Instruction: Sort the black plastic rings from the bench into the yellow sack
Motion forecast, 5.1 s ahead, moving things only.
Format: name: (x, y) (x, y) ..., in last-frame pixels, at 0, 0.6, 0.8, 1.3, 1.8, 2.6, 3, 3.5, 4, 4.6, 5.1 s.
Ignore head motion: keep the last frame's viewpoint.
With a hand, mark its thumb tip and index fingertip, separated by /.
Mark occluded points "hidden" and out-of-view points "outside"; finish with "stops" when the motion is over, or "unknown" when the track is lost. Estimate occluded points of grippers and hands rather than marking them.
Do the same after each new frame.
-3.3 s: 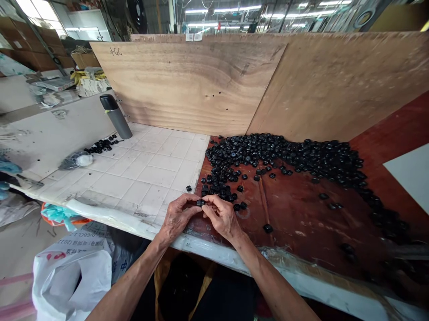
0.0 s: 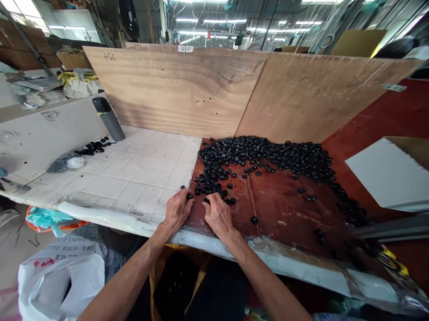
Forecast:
black plastic ring: (190, 197) (198, 199) (198, 200) (198, 203) (199, 202) (198, 203) (199, 205) (194, 222) (188, 243) hidden hidden
small squarish black plastic piece: (182, 187) (182, 187) (182, 187) (182, 187) (182, 187) (182, 187) (182, 187) (182, 187) (182, 187) (177, 186) (164, 199)
left hand: (192, 200)/(193, 194) (197, 203)/(196, 195) (198, 205)/(196, 198) (200, 207)/(198, 201) (199, 205)/(197, 200) (197, 207)/(197, 202) (198, 207)/(199, 204) (193, 213)/(198, 210) (187, 244)/(187, 242) (191, 196)/(198, 193) (192, 208)/(198, 198)
right hand: (206, 203)/(204, 202) (202, 202)/(200, 198) (201, 202)/(201, 195) (203, 203)/(203, 212) (203, 204)/(201, 204) (202, 206)/(200, 205) (201, 199)/(203, 211) (198, 205)/(201, 215) (198, 204)/(202, 211) (202, 203)/(200, 200) (206, 204)/(199, 196)

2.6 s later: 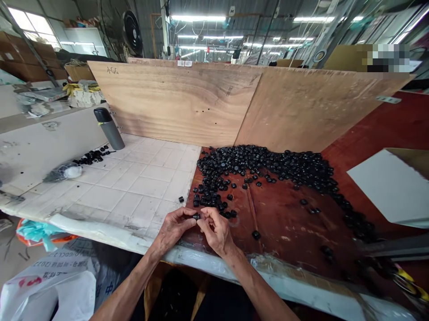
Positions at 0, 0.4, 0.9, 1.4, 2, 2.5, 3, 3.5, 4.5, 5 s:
black plastic ring: (196, 217) (198, 219) (193, 238) (186, 262) hidden hidden hidden hidden hidden hidden
small squarish black plastic piece: (181, 199) (181, 199) (181, 199) (181, 199) (174, 198) (158, 211) stops
left hand: (196, 221)/(195, 215) (197, 221)/(197, 218) (192, 227)/(197, 224) (184, 263)/(185, 261) (190, 208)/(197, 204) (190, 221)/(197, 210) (195, 216)/(194, 213) (198, 219)/(195, 208) (197, 219)/(199, 214) (195, 217)/(196, 212)
right hand: (201, 220)/(199, 218) (200, 213)/(202, 225) (196, 219)/(199, 230) (197, 218)/(201, 225) (201, 215)/(199, 212) (205, 217)/(198, 208) (205, 215)/(201, 211) (202, 214)/(198, 212) (199, 213)/(200, 219) (200, 214)/(200, 218)

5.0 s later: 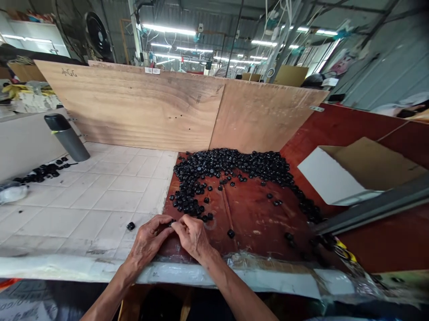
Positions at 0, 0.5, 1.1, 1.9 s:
left hand: (171, 228)/(172, 222) (173, 230)/(174, 223) (173, 231)/(172, 225) (172, 237)/(179, 232)

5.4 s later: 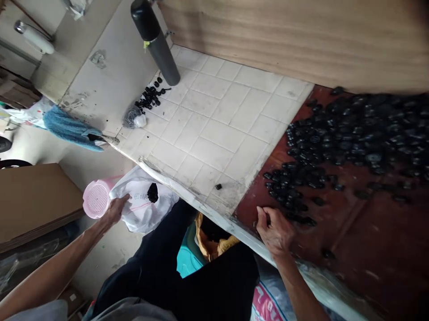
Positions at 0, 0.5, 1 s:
white printed woven sack: (144, 200) (149, 207) (134, 193)
left hand: (131, 195)/(130, 200) (124, 199)/(126, 200) (110, 182)/(117, 185)

